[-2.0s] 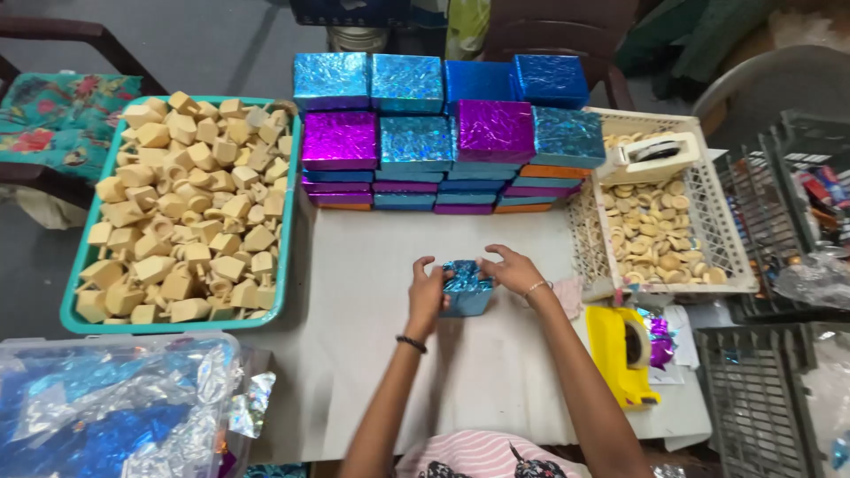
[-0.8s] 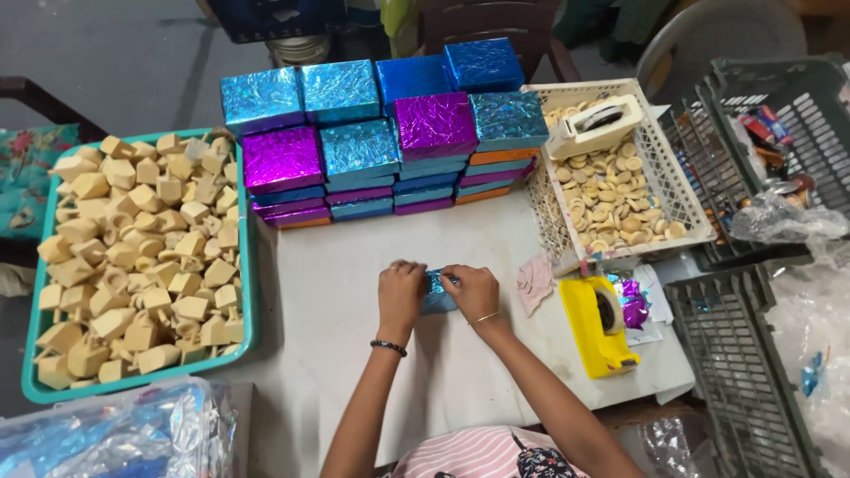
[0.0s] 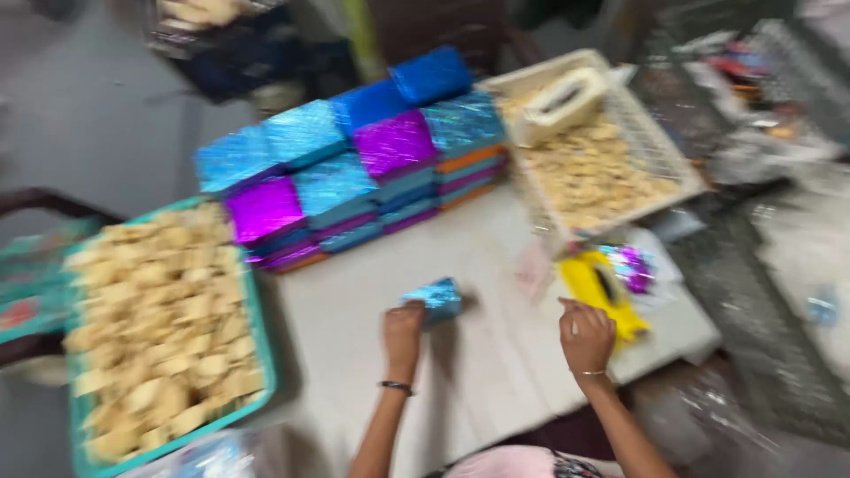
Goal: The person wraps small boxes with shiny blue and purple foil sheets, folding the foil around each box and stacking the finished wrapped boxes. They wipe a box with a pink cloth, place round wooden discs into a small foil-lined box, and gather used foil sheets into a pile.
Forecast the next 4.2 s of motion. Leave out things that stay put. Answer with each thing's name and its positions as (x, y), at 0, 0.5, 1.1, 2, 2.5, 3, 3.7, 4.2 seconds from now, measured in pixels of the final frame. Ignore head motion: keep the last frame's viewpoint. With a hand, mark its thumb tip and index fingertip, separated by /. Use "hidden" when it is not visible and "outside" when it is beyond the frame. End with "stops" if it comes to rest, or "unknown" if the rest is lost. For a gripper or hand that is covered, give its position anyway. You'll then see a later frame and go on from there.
light blue foil-wrapped box: (433, 300) (424, 297) (429, 305) (417, 309) (423, 306) (417, 304) (306, 181) (306, 180)
left hand: (414, 315)/(414, 308) (412, 315)/(415, 305) (412, 317)/(419, 313) (414, 328)/(416, 312) (413, 329)/(415, 313) (419, 323)/(403, 296) (360, 212)/(347, 178) (325, 213)/(279, 223)
right hand: (561, 311)/(555, 305) (618, 326)/(617, 322) (656, 354)/(657, 350) (421, 299)/(436, 257) (443, 300)/(454, 289) (475, 315)/(473, 310) (477, 314)/(474, 314) (466, 314)/(465, 309)

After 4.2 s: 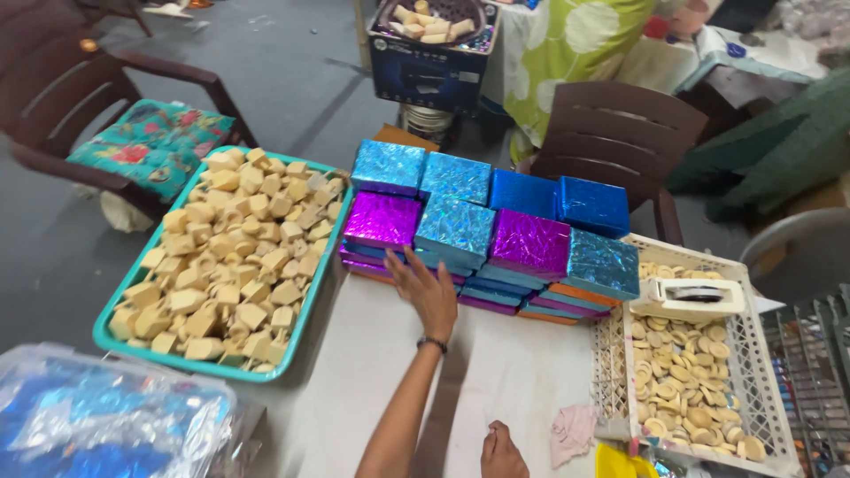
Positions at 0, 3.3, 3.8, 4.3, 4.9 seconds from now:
cream patterned box lid: hidden hidden hidden outside (310, 391)

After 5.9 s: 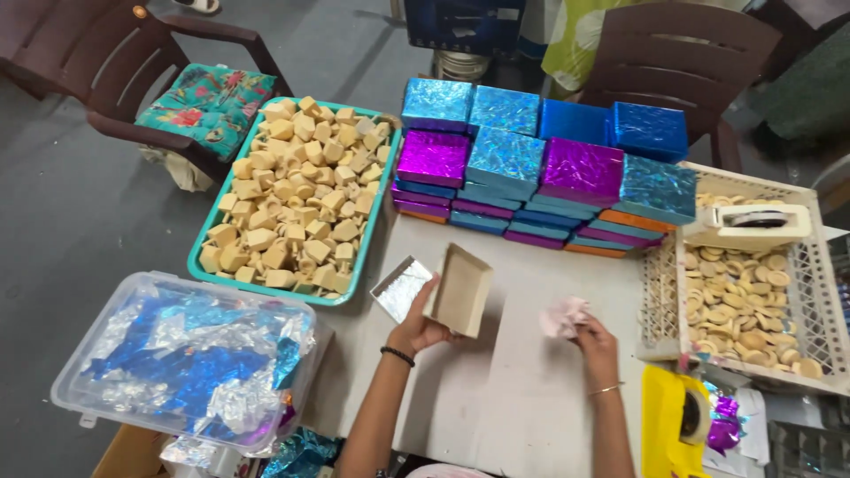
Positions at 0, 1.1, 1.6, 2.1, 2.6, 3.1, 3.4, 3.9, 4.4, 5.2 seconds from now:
cream patterned box lid: (460, 291) (500, 315) (512, 308) (532, 321) (554, 343) (560, 340) (551, 325) (507, 317) (494, 320) (504, 316)
pink cloth: (563, 319) (523, 305) (538, 310) (553, 315) (559, 325) (566, 335) (569, 342) (552, 325) (522, 293) (546, 322)
left hand: (436, 278)/(466, 287) (484, 303)/(505, 309) (514, 298)/(513, 283) (532, 314)/(530, 296) (553, 335)/(556, 327) (557, 329)/(556, 310) (557, 327)/(540, 293) (495, 365)/(477, 297) (496, 359)/(465, 301) (499, 359)/(471, 303)
right hand: (573, 327)/(571, 316) (514, 317)/(513, 304) (515, 325)/(517, 317) (538, 322)/(538, 314) (557, 355)/(559, 346) (565, 341)/(567, 331) (557, 342)/(558, 333) (551, 330)/(551, 317) (510, 310)/(501, 301) (533, 340)/(522, 326)

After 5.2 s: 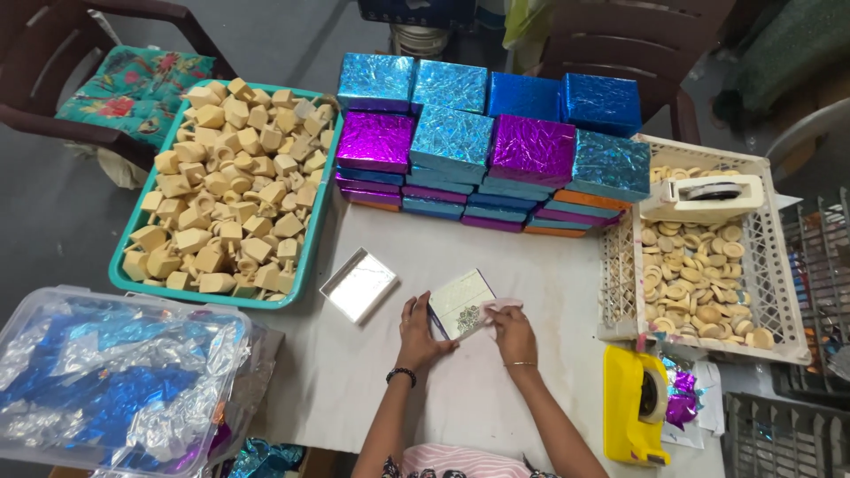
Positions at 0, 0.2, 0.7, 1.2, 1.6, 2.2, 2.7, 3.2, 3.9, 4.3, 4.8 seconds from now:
cream patterned box lid: (462, 304) (465, 304) (466, 306) (466, 307) (473, 310) (466, 341) (432, 344) (433, 344) (417, 319) (419, 299) (462, 298)
pink cloth: (502, 309) (472, 325) (516, 304) (505, 287) (533, 304) (474, 318) (430, 319) (436, 316) (452, 313) (461, 319) (498, 324)
left hand: (458, 349)/(428, 292) (460, 348)/(429, 292) (461, 350)/(432, 295) (462, 350)/(433, 294) (466, 346)/(444, 295) (483, 366)/(470, 328) (448, 353)/(443, 324) (440, 369)/(449, 350) (400, 321)/(419, 315) (423, 331)/(432, 327) (453, 345)/(452, 339)
right hand: (493, 326)/(481, 312) (475, 337)/(466, 329) (516, 300)/(515, 292) (497, 293)/(502, 285) (533, 313)/(539, 305) (474, 335)/(477, 316) (438, 335)/(436, 324) (449, 314)/(442, 309) (452, 330)/(457, 313) (456, 327)/(453, 320) (497, 322)/(499, 315)

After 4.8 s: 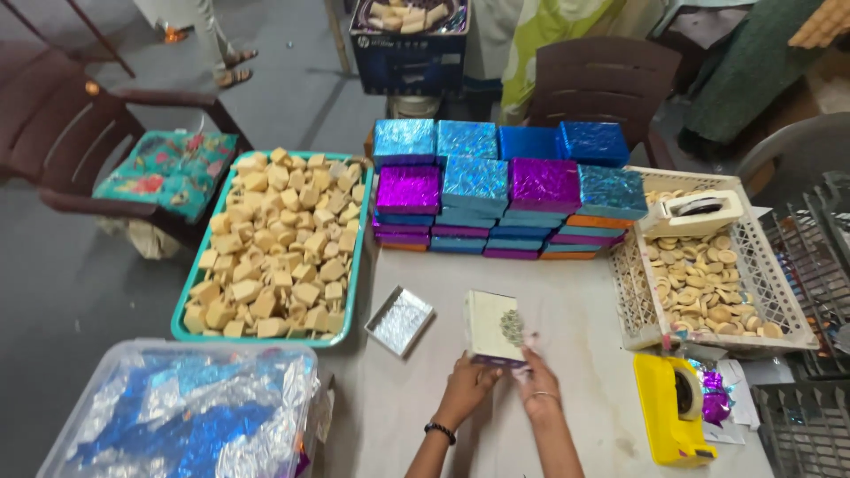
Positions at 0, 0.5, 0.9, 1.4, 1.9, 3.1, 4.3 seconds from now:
cream patterned box lid: (495, 327) (558, 318) stops
white foil-lined box base: (400, 321) (410, 313) (482, 322) (497, 341) (489, 347) (491, 359) (494, 364)
pink cloth: (529, 351) (587, 368) (546, 331) (482, 346) (486, 350) (481, 333) (503, 347)
left hand: (496, 370)/(492, 366) (431, 357)/(423, 346) (489, 353)/(461, 333) (489, 376)/(476, 363) (485, 382)/(458, 361) (496, 398)/(481, 379) (483, 389)/(474, 373)
right hand: (528, 348)/(527, 342) (589, 366)/(598, 365) (563, 331)/(561, 324) (490, 376)/(478, 361) (486, 389)/(482, 363) (509, 324)/(489, 327) (488, 393)/(502, 356)

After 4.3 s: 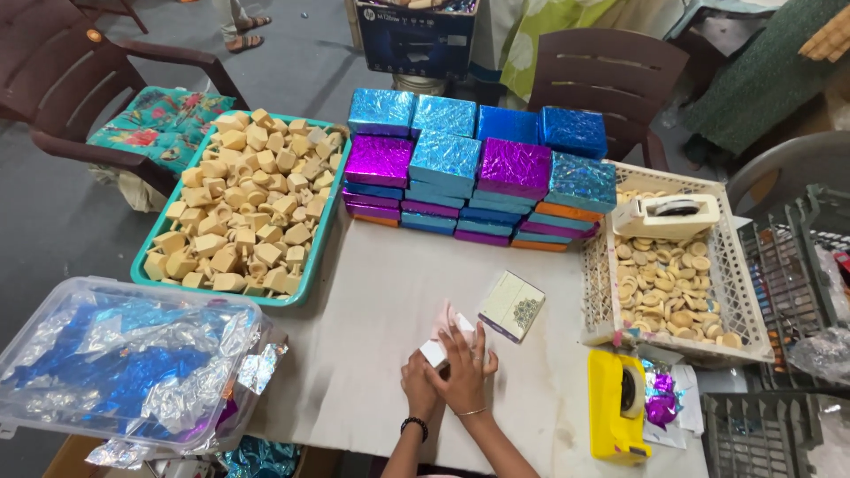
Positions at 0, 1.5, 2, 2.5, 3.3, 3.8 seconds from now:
white foil-lined box base: (445, 341) (457, 319) (436, 314) (436, 302) (437, 319) (439, 318)
pink cloth: (448, 323) hidden (444, 286) (438, 300) (431, 318) hidden
left hand: (433, 365)/(427, 348) (450, 344)/(441, 330) (418, 317)/(427, 313) (424, 309)/(429, 305) (426, 354)/(407, 301) (427, 354)/(403, 299)
right hand: (427, 366)/(445, 331) (485, 325)/(483, 320) (424, 310)/(429, 284) (443, 329)/(438, 325) (434, 335)/(431, 322) (422, 323)/(417, 318)

